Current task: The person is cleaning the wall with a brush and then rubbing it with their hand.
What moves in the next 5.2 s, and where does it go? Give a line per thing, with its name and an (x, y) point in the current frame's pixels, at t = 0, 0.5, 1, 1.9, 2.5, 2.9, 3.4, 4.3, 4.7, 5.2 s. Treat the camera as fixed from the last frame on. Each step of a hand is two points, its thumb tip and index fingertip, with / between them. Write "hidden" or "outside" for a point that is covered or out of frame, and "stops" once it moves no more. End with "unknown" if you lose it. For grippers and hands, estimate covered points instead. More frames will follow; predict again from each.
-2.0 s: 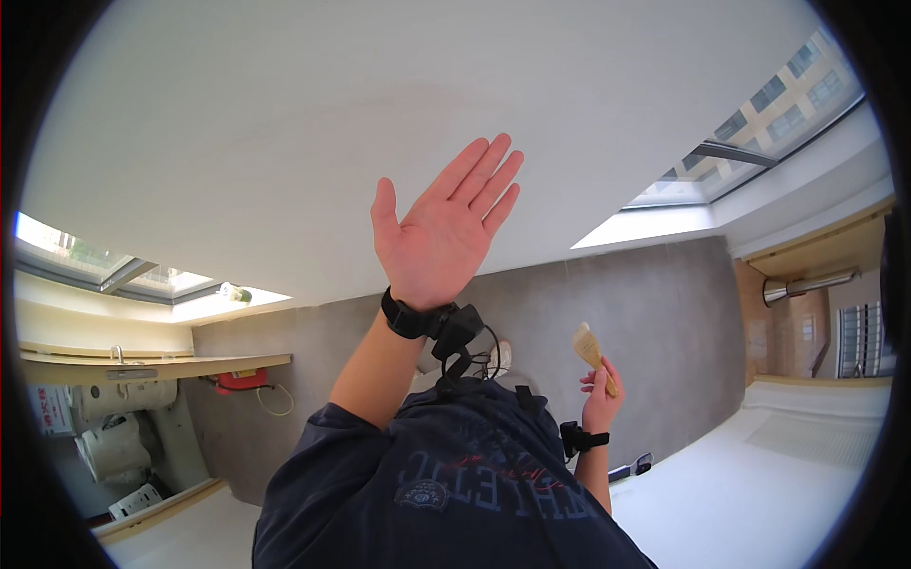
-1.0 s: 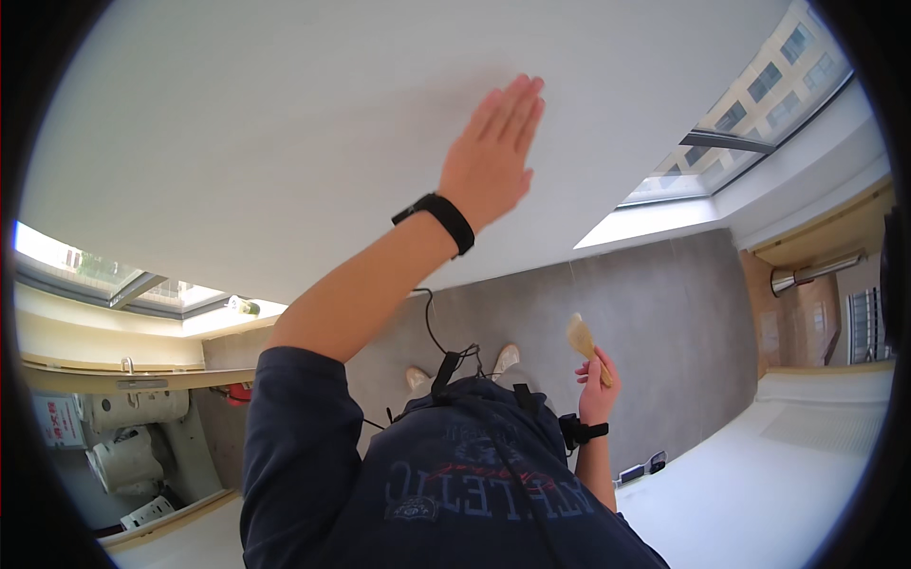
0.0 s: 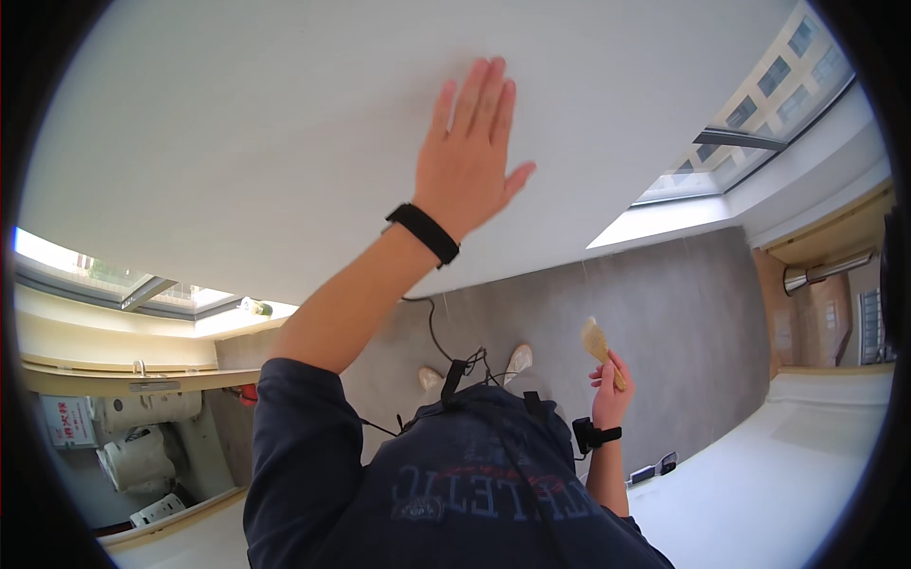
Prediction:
wooden paintbrush with white bristles: (601, 353) (603, 353) (600, 340) (597, 291) (648, 323) (604, 242) (630, 241) (597, 248) (649, 276) (682, 293)
left hand: (529, 162)/(506, 85) (473, 198)/(453, 126) (436, 260)/(408, 207) (211, 176)/(161, 184) (391, 362)/(380, 347) (504, 343)/(492, 329) (565, 333)/(552, 323) (554, 338)/(542, 329) (558, 303)/(550, 272) (310, 197)/(270, 206)
right hand: (610, 364)/(609, 351) (610, 364)/(608, 351) (608, 347)/(605, 335) (636, 321)/(624, 302) (663, 331)/(654, 324) (607, 244)/(602, 241) (629, 246)/(629, 241) (600, 254)/(597, 251) (656, 286)/(651, 278) (694, 303)/(690, 289)

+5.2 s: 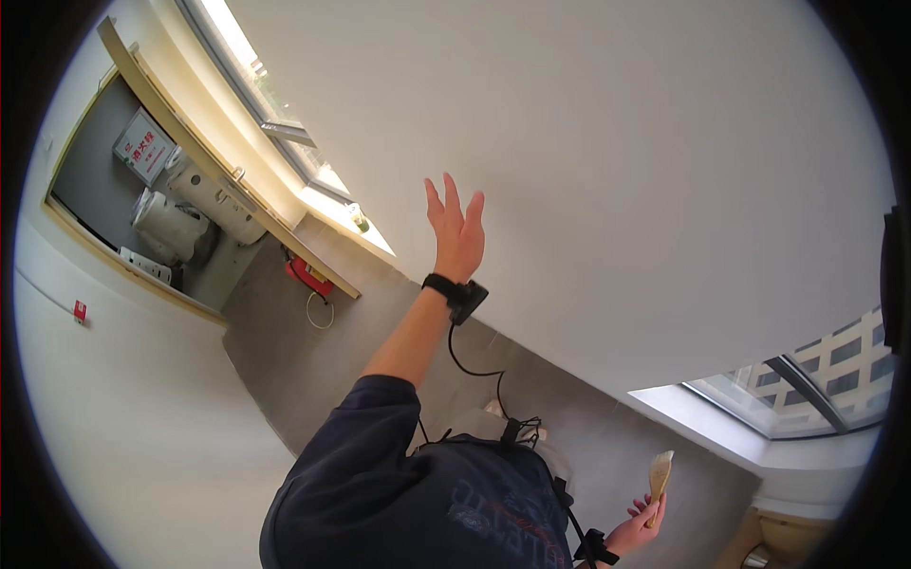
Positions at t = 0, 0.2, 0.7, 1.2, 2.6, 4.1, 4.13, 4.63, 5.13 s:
wooden paintbrush with white bristles: (656, 489) (655, 452) (620, 440) (620, 425) (611, 414) (572, 409) (570, 404) (545, 368) (457, 337)
left hand: (478, 197)/(446, 176) (462, 139)/(424, 125) (496, 170)/(452, 142) (494, 149)/(444, 118) (555, 310)/(578, 254) (400, 251)/(420, 281) (390, 249)/(415, 271) (307, 268)/(341, 248) (306, 256)/(312, 263)
right hand: (656, 504)/(664, 492) (657, 473)/(665, 458) (625, 460)/(633, 446) (624, 447)/(632, 434) (614, 430)/(620, 418) (578, 422)/(579, 412) (578, 418)/(578, 407) (556, 378)/(556, 367) (460, 348)/(468, 337)

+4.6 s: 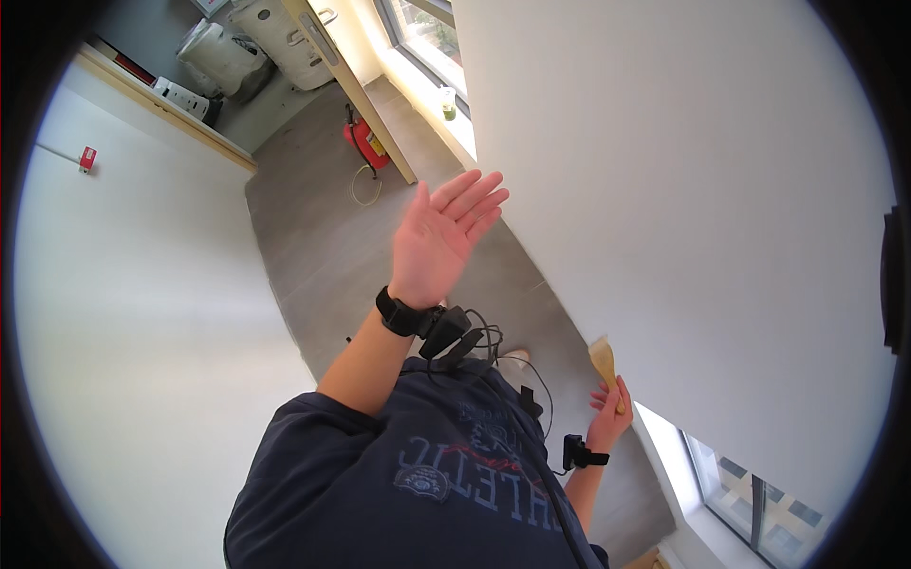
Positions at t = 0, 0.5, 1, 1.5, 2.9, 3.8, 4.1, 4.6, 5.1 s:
wooden paintbrush with white bristles: (608, 373) (546, 309) (519, 291) hidden (630, 289) (673, 272) (659, 255) (665, 262) (647, 259)
left hand: (424, 182)/(478, 169) (406, 147)/(412, 159) (395, 166)/(405, 182) (368, 161)/(388, 174) (411, 165)/(423, 186) (404, 163)/(416, 186) (405, 164)/(415, 187) (411, 169)/(419, 192) (415, 168)/(422, 192)
right hand: (615, 389)/(617, 375) (549, 327)/(558, 314) (541, 292)/(533, 299) (610, 294)/(659, 318) (628, 271)/(681, 307) (662, 258)/(710, 316) (650, 252)/(706, 303) (659, 259)/(704, 316) (650, 265)/(698, 320)

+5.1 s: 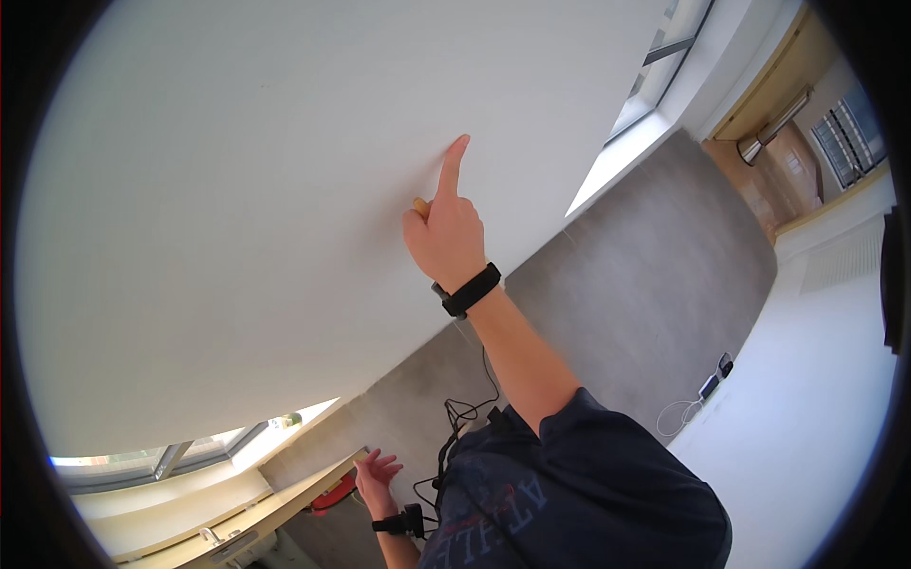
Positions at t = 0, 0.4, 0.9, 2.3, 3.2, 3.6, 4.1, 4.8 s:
wooden paintbrush with white bristles: (421, 208) (444, 184) (394, 198) (359, 234) (390, 204) (377, 282) (339, 360) (312, 303)
left hand: (352, 460)/(378, 451) (352, 458)/(379, 449) (356, 458)/(382, 448) (354, 467)/(378, 456) (356, 460)/(380, 449) (353, 467)/(377, 453) (354, 489)/(374, 472) (361, 490)/(379, 470)
right hand: (428, 204)/(481, 138) (436, 194)/(492, 130) (390, 215)/(449, 133) (366, 236)/(418, 148) (376, 220)/(432, 141) (333, 266)/(359, 176) (301, 371)/(273, 300) (272, 347)/(221, 309)

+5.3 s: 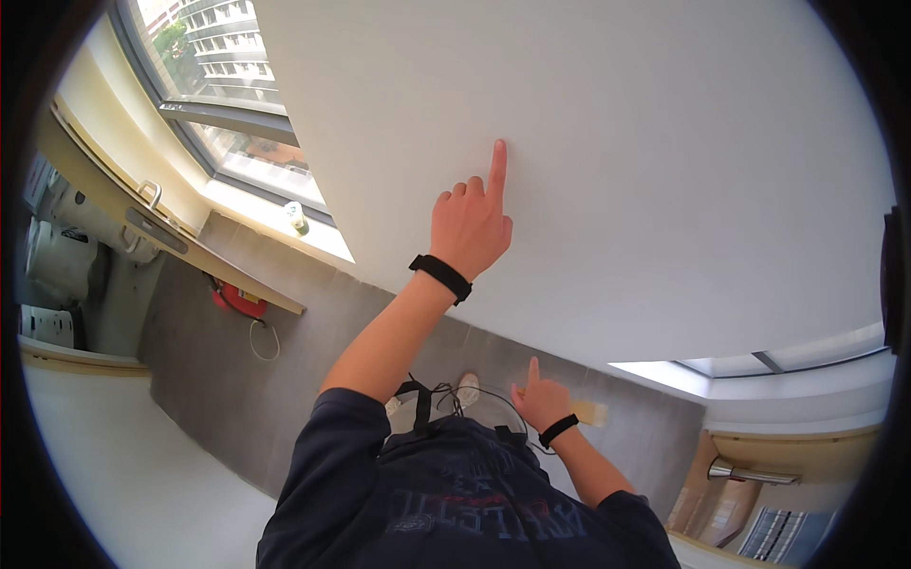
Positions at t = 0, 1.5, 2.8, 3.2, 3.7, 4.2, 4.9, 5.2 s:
wooden paintbrush with white bristles: (575, 411) (581, 270) hidden (473, 486) hidden hidden hidden hidden
left hand: (487, 211)/(495, 145) (452, 266)/(447, 240) (449, 555)/(488, 516) outside (493, 439)/(455, 314) (458, 401)/(420, 302) (453, 363)/(403, 287) (429, 313)/(401, 279)
right hand: (515, 388)/(536, 358) (503, 232)/(532, 179) (558, 545)/(498, 531) outside (470, 431)/(466, 331) (447, 401)/(430, 313) (421, 357)/(411, 295) (415, 342)/(402, 296)

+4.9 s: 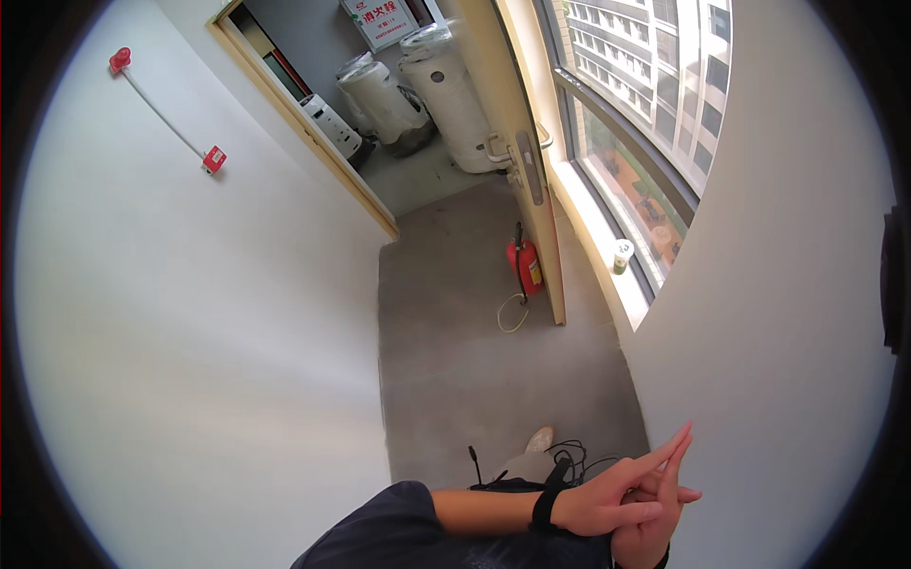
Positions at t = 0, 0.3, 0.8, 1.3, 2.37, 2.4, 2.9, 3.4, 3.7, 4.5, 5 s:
wooden paintbrush with white bristles: hidden hidden hidden hidden hidden hidden (466, 469) (544, 497) (576, 531) (628, 509) (633, 509)
left hand: (653, 512)/(683, 424) (666, 450)/(674, 403) (630, 353)/(628, 308) (625, 339)/(632, 316) outside outside (480, 452)/(542, 435) (535, 506)/(601, 463) (567, 550)/(623, 519) (622, 523)/(684, 484) (625, 455)/(680, 471)
right hand: (638, 484)/(685, 440) (634, 457)/(662, 417) (606, 343)/(628, 312) (584, 353)/(609, 334) (456, 553)/outside (455, 548)/outside (467, 446)/(519, 447) (547, 473)/(612, 476) (578, 511)/(645, 505) (617, 493)/(697, 477) (615, 502)/(699, 462)

